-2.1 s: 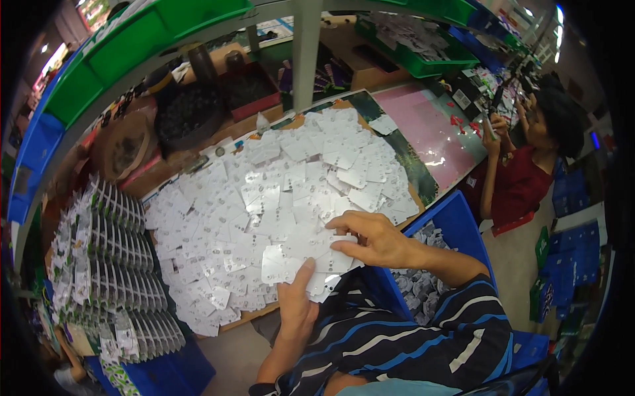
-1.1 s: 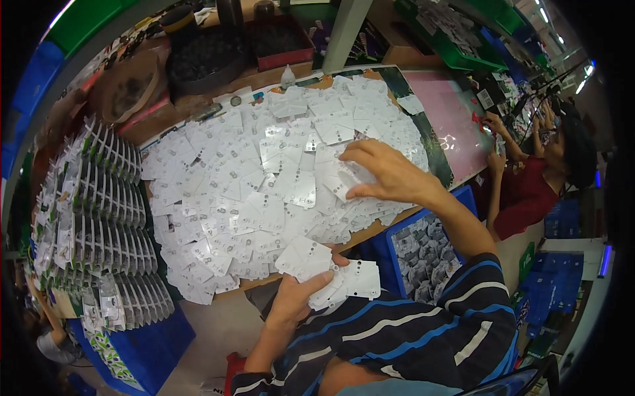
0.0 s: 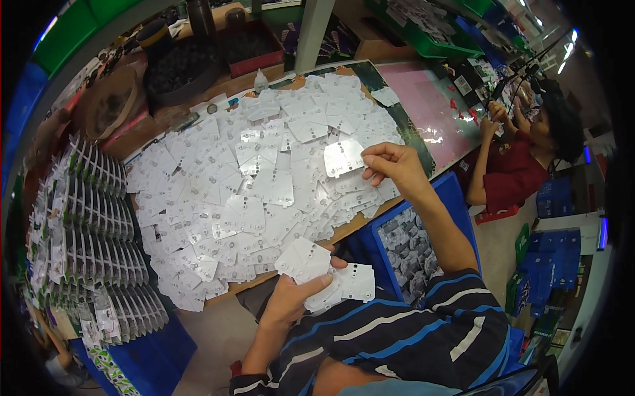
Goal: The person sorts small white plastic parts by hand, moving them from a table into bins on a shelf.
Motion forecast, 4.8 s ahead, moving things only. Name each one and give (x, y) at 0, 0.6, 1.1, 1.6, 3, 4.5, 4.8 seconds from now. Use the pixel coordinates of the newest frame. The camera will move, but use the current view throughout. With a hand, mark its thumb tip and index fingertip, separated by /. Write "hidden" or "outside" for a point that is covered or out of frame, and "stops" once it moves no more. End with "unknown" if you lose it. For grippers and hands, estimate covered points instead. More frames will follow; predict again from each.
first bunch of white plastic plates: (323, 275) (327, 274) (344, 283) (338, 280) (292, 255) (292, 272) (287, 275)
white plastic plate: hidden hidden (328, 253) (344, 150) (339, 137) hidden hidden
white plastic plate: hidden hidden hidden hidden hidden (234, 125) (217, 143)
left hand: (332, 279)/(330, 251) (334, 278)/(333, 250) (344, 274)/(346, 253) (337, 269)/(342, 248) (297, 254)/(286, 222) (294, 285)/(303, 243) (288, 295)/(297, 247)
right hand: (369, 156)/(364, 154) (367, 161)/(365, 155) (337, 249)/(330, 236) (364, 156)/(360, 135) (343, 212)/(335, 194) (249, 134)/(253, 126) (228, 149)/(231, 136)

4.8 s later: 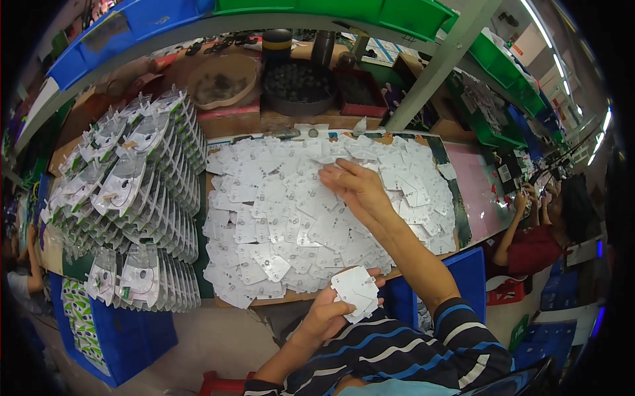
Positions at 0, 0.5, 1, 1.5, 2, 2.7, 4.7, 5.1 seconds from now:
first bunch of white plastic plates: (355, 292) (344, 295) (365, 289) (363, 288) (359, 256) hidden hidden hidden
green bin of white parts: (332, 11) (332, 11) (332, 11) (332, 11) (332, 11) (332, 11) outside outside
white plastic plate: hidden (340, 266) (364, 149) (349, 159) (358, 157) (358, 157) hidden hidden
white plastic plate: hidden hidden hidden hidden (362, 248) (391, 181) hidden hidden
left hand: (353, 309)/(368, 270) (346, 286)/(348, 262) (365, 284)/(368, 267) (361, 288)/(365, 270) (350, 261)/(348, 246) (377, 255)/(376, 245) (356, 256)/(357, 238) (330, 32)/outside
right hand: (339, 172)/(335, 162) (353, 264)/(345, 243) (375, 162)/(375, 152) (372, 173)/(366, 166) (378, 250)/(370, 234) (406, 195)/(407, 185) (362, 44)/(368, 29) (371, 17)/outside

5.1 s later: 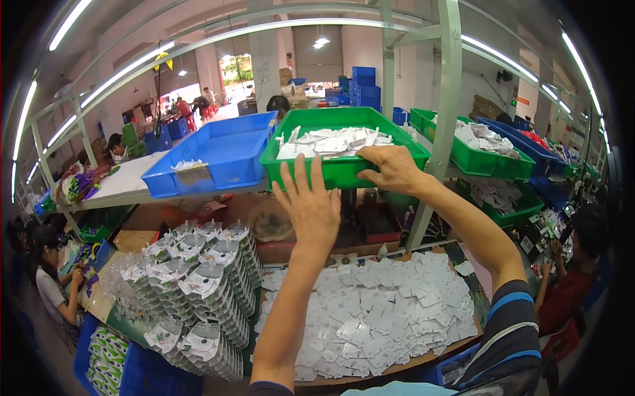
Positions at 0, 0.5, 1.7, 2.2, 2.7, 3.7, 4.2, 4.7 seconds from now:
green bin of white parts: (342, 150) (337, 151) (326, 182) stops
second bunch of white plastic plates: hidden (330, 146) (381, 111) (373, 307) (366, 379) (361, 380) (365, 383) (368, 364)
white plastic plate: hidden hidden hidden hidden hidden (420, 300) (409, 310) (411, 305)
left hand: (336, 195)/(320, 164) (333, 186)/(324, 156) (342, 185)/(317, 155) (365, 306)/(358, 279) (361, 372)/(349, 358) (364, 380)/(360, 365) (369, 383)/(366, 368) (371, 366)/(361, 353)
right hand: (363, 172)/(361, 155) (332, 162)/(322, 136) (386, 121)/(384, 117) (375, 312)/(362, 301) (383, 389)/(371, 367) (414, 287)/(408, 287) (401, 303)/(397, 303) (397, 360)/(393, 342)

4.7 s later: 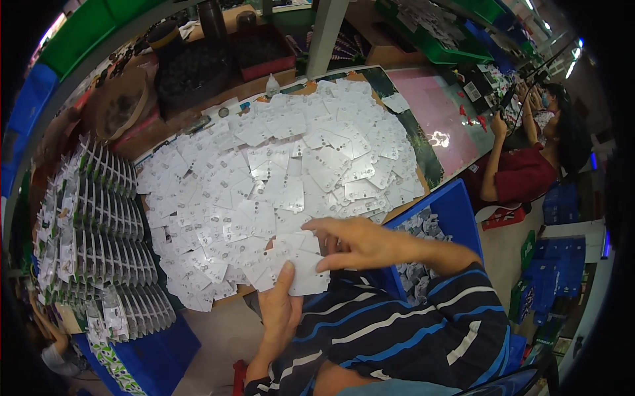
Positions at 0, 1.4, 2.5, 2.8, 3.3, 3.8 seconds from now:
second bunch of white plastic plates: (288, 265) (291, 258) (294, 259) (295, 262) (275, 258) (267, 258)
white plastic plate: hidden hidden hidden (316, 258) (310, 251) (304, 238)
left hand: (292, 267)/(276, 242) (295, 264)/(279, 239) (299, 270)/(284, 242) (298, 271)/(287, 243) (290, 264)/(286, 243) (280, 261)/(275, 240)
right hand: (324, 258)/(311, 226) (331, 146)/(318, 133) (322, 166)/(324, 154) (317, 201)/(317, 189) (318, 243)/(310, 228) (319, 235)/(312, 215)

